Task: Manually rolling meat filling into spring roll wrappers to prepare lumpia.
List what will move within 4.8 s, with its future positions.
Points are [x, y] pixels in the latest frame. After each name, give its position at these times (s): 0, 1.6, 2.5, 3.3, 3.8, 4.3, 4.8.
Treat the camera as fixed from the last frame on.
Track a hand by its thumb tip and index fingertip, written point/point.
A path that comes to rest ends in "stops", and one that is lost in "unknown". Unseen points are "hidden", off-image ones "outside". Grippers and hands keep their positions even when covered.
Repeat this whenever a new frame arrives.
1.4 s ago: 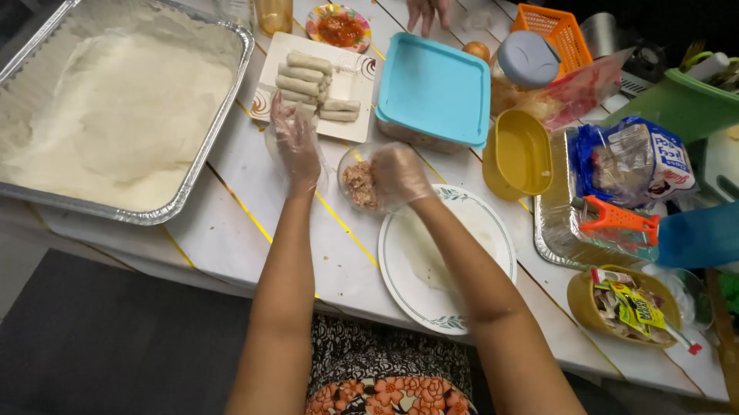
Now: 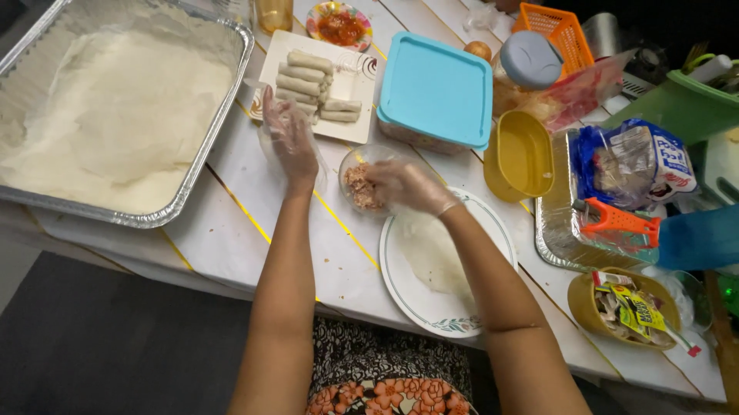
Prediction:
small portion of ground meat filling: hidden [471, 257] [458, 261] [466, 264] [461, 265] [456, 262] [463, 265]
left hand: [292, 114]/[261, 92] [441, 266]/[432, 257] [439, 272]/[435, 264] [454, 262]/[451, 266] [450, 272]/[449, 274] [438, 272]/[442, 269] [455, 272]/[451, 269]
right hand: [378, 193]/[362, 173] [495, 263]/[493, 250] [473, 268]/[472, 250] [468, 266]/[463, 259] [473, 270]/[471, 262] [472, 261]/[467, 253] [476, 270]/[471, 261]

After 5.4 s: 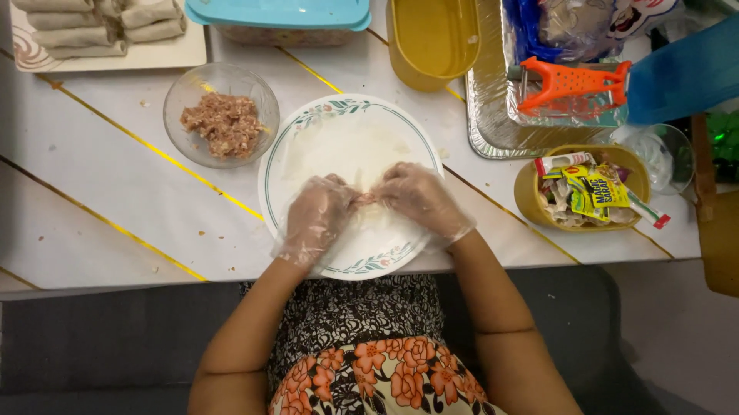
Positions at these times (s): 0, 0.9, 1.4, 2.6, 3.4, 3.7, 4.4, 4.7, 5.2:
left hand: [357, 214]/[358, 209] [341, 216]/[344, 222] [360, 216]/[360, 202] [62, 207]/[52, 177] [357, 204]/[349, 198] [355, 202]/[351, 202] [354, 204]/[355, 202] [354, 206]/[352, 206] [353, 207]/[349, 205]
right hand: [378, 205]/[373, 193] [375, 202]/[375, 199] [379, 199]/[374, 199] [374, 196]/[367, 191] [368, 203]/[368, 193] [367, 203]/[357, 190] [371, 202]/[366, 201] [369, 204]/[361, 197] [368, 205]/[362, 205]

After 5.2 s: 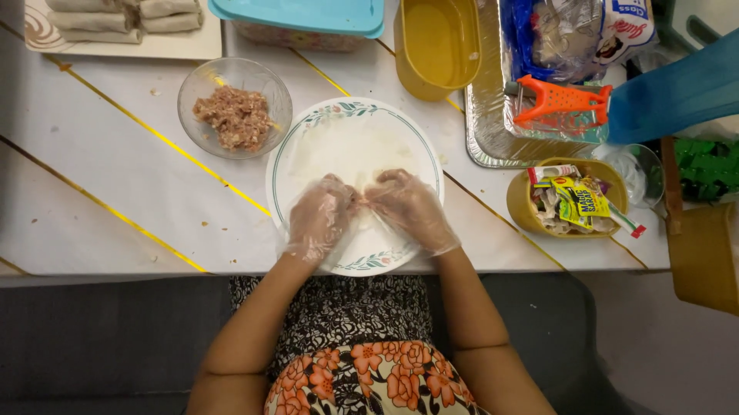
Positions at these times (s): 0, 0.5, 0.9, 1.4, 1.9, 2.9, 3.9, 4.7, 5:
left hand: [357, 207]/[352, 205] [348, 202]/[352, 207] [399, 245]/[384, 213] [421, 257]/[417, 273] [445, 286]/[440, 274] [418, 287]/[426, 294] [360, 204]/[356, 205] [358, 210]/[353, 204] [356, 214]/[356, 210]
right hand: [374, 205]/[368, 204] [385, 197]/[385, 206] [384, 195]/[411, 148] [405, 226]/[471, 143] [448, 206]/[495, 154] [513, 228]/[511, 158] [368, 206]/[366, 201] [374, 213]/[371, 194] [371, 212]/[366, 198]

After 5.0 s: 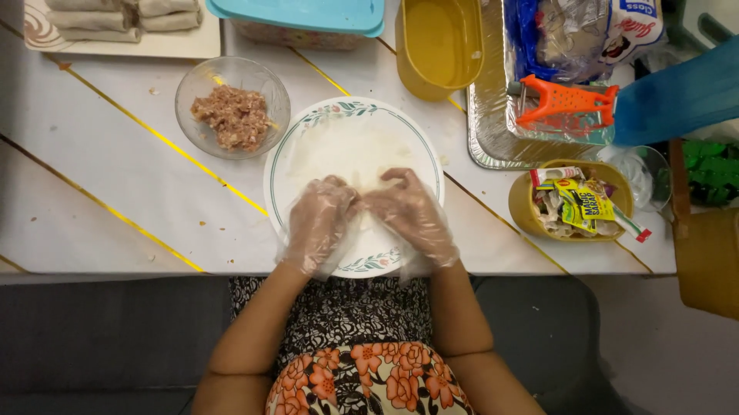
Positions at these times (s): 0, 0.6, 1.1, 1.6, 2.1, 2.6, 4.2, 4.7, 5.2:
thin white spring roll wrapper: [352, 168] [352, 168] [352, 168] [352, 168] [356, 174] [363, 175] [369, 168] [366, 163] [366, 170]
left hand: [355, 212]/[355, 209] [356, 207]/[352, 207] [351, 205]/[344, 205] [328, 205]/[330, 205] [271, 194]/[266, 179] [326, 199]/[329, 188] [340, 199]/[348, 186] [328, 204]/[339, 188] [328, 201]/[341, 187]
right hand: [369, 211]/[364, 197] [375, 202]/[382, 205] [375, 209]/[364, 191] [359, 220]/[351, 202] [319, 228]/[309, 203] [347, 216]/[351, 190] [423, 54]/[431, 53] [337, 173]/[323, 170] [368, 196]/[347, 160]

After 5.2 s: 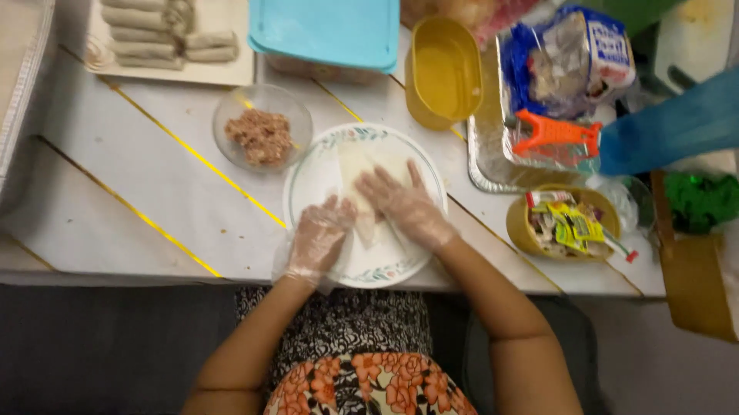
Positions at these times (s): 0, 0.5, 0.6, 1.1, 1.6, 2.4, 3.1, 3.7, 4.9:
thin white spring roll wrapper: [374, 194] [379, 194] [384, 195] [388, 201] [381, 199] [383, 201] [383, 200] [377, 199] [366, 200]
left hand: [338, 222]/[351, 209] [362, 232]/[370, 219] [373, 212]/[378, 194] [426, 161]/[416, 160] [406, 188]/[413, 168] [423, 161]/[414, 163] [421, 195]/[419, 195] [369, 163]/[378, 144] [350, 170]/[355, 144]
right hand: [378, 217]/[360, 184] [412, 222]/[392, 186] [437, 211]/[419, 176] [445, 210]/[439, 183] [439, 207]/[434, 190] [446, 203]/[443, 189] [448, 205]/[444, 193] [404, 219]/[407, 204] [388, 229]/[376, 210]

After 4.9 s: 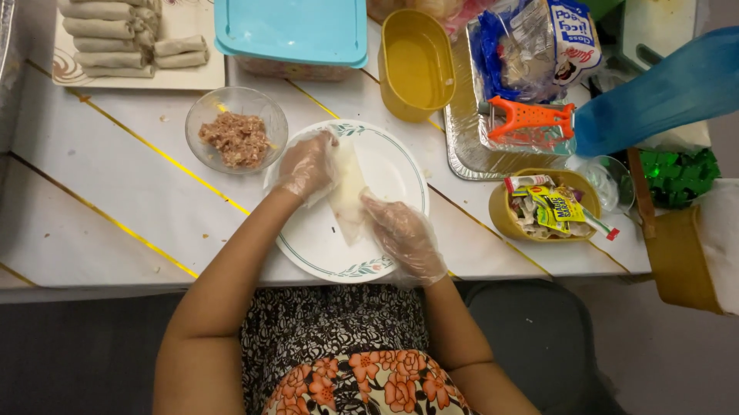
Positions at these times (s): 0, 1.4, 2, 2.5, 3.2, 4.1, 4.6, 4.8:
thin white spring roll wrapper: [350, 194] [347, 191] [350, 186] [349, 187] [345, 188] [343, 182] stops
left hand: [332, 166]/[335, 140] [326, 200]/[319, 205] [333, 202]/[335, 195] [332, 205]/[330, 193] [325, 204]/[327, 201] [344, 232]/[352, 230] [340, 233]/[343, 231] [339, 228]/[339, 226]
right hand: [372, 220]/[359, 202] [356, 195]/[330, 176] [401, 92]/[411, 91] [367, 175]/[341, 150] [384, 203]/[355, 197] [385, 212]/[370, 222] [377, 216]/[360, 216] [368, 217]/[352, 211]

